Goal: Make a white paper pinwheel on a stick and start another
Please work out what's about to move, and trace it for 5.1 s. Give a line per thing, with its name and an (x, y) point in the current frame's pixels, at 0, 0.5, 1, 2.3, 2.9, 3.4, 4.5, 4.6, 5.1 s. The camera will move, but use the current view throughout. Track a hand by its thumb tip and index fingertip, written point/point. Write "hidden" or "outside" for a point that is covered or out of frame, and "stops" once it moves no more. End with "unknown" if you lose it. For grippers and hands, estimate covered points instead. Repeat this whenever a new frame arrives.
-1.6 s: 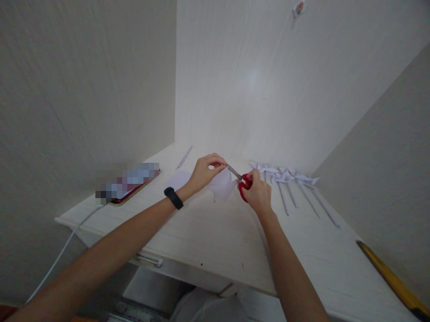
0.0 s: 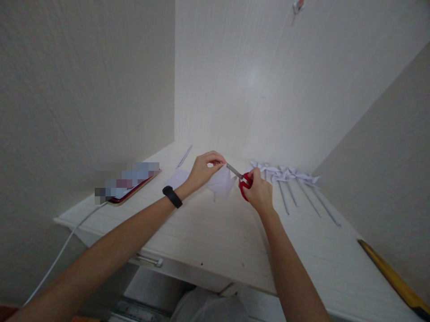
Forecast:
red-handled scissors: (242, 178) (242, 180) (241, 179) (241, 182) (239, 189) hidden (243, 198) stops
white paper square with slits: (221, 182) (221, 183) (221, 184) (222, 183) (226, 185) (229, 186) (226, 195) stops
left hand: (227, 163)/(226, 166) (226, 165)/(227, 167) (225, 166)/(226, 168) (224, 165)/(224, 166) (224, 170)/(230, 168) (227, 171)/(227, 171) (229, 179)/(228, 180) stops
right hand: (243, 182)/(248, 177) (243, 183)/(247, 178) (242, 183)/(247, 177) (245, 187)/(247, 183) (241, 189)/(240, 188) unknown

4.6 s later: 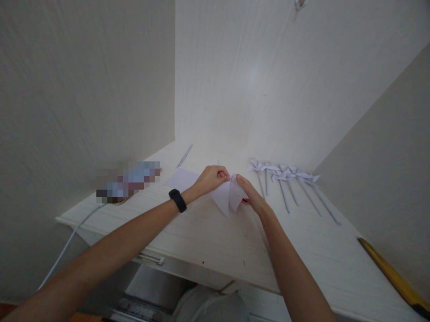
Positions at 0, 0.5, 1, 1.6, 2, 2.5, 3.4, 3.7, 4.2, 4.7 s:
white paper square with slits: (228, 194) (228, 194) (227, 196) (226, 196) (228, 188) (232, 183) (230, 197) (227, 197) stops
left hand: (230, 178)/(229, 180) (232, 179)/(229, 181) (235, 179)/(232, 180) (233, 171)/(230, 180) (227, 170)/(224, 171) (223, 171)/(221, 165) (230, 180)/(231, 179) stops
right hand: (234, 177)/(232, 184) (228, 184)/(230, 186) (228, 186)/(227, 187) (227, 189)/(225, 188) (247, 168)/(231, 177) (244, 174)/(243, 174) (235, 178)/(234, 178) stops

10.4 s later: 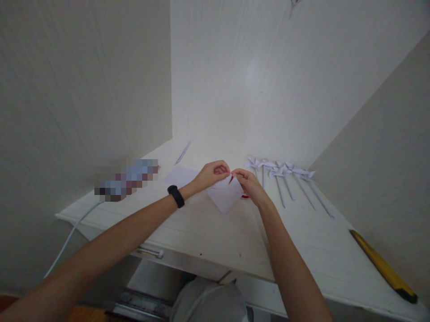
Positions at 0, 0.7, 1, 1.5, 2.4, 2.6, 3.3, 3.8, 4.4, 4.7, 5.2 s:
red-handled scissors: (243, 192) (243, 192) (243, 192) (243, 192) (243, 192) (243, 192) (233, 184) (241, 173) (241, 169) (241, 170) (234, 173)
white paper square with slits: (225, 192) (228, 196) (229, 196) (228, 197) (226, 191) (223, 190) (218, 179) stops
left hand: (231, 175)/(229, 174) (233, 176)/(230, 175) (235, 177)/(231, 176) (234, 178)/(229, 171) (233, 178)/(231, 176) (232, 177)/(230, 176) (225, 166)/(226, 167) (225, 163)/(224, 163) stops
right hand: (233, 176)/(231, 177) (232, 177)/(231, 177) (232, 177)/(233, 178) (233, 176)/(233, 176) (233, 175)/(234, 177) (234, 173)/(232, 175) (236, 186)/(237, 185) (241, 171)/(244, 171) (236, 173)/(245, 172) (234, 173)/(242, 178) (229, 175)/(234, 177)

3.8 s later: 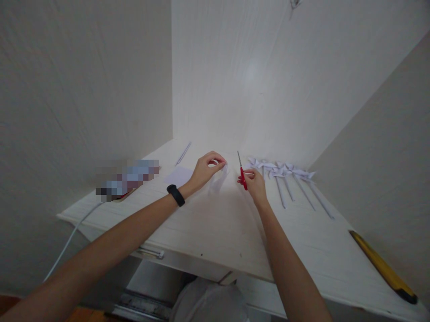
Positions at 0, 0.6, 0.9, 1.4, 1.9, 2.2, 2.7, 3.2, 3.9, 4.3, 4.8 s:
left hand: (226, 163)/(225, 163) (225, 161)/(225, 162) (224, 161)/(224, 162) (225, 163)/(225, 163) (225, 164)/(225, 164) (224, 164)/(225, 164) (225, 164)/(225, 164) (225, 163)/(225, 163) (231, 170)/(231, 171) (229, 167)/(230, 166) (227, 165)/(227, 166)
right hand: (241, 171)/(245, 171) (236, 173)/(245, 172) (234, 173)/(243, 178) (230, 175)/(235, 177) stops

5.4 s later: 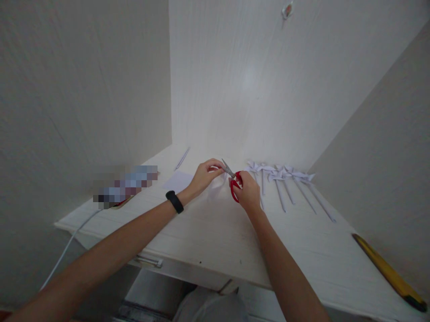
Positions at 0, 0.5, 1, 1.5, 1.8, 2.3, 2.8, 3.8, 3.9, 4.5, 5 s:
red-handled scissors: (234, 177) (234, 179) (234, 178) (235, 178) (236, 177) (235, 178) (235, 178) (234, 178) (234, 178) (240, 174) (235, 186)
right hand: (233, 180)/(235, 180) (235, 183)/(236, 182) (235, 183)/(236, 182) (235, 182)/(237, 181) (237, 182)/(238, 181) (236, 183)/(236, 181) (236, 183)/(237, 181) (236, 183)/(236, 181) (236, 183)/(236, 181) (239, 178)/(240, 177) (238, 190)/(236, 184)

